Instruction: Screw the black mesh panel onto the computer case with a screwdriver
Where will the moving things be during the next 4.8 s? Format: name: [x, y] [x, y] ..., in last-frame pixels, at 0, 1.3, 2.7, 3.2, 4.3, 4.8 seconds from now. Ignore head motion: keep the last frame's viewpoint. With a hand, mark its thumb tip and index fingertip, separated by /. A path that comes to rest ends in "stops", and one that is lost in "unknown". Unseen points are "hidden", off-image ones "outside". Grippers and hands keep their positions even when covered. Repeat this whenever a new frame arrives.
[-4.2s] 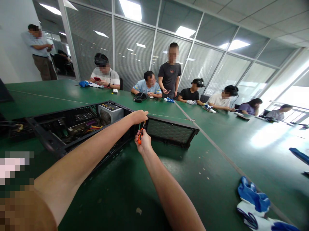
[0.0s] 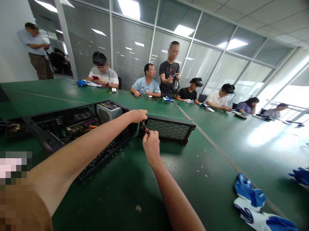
orange and black screwdriver: [147, 132] [145, 129] [145, 129] [146, 129] [149, 129] [163, 132]
right hand: [148, 135]/[147, 133] [144, 133]/[143, 131] [145, 134]/[143, 130] [146, 135]/[143, 130] [150, 134]/[147, 130] [162, 132]/[165, 128]

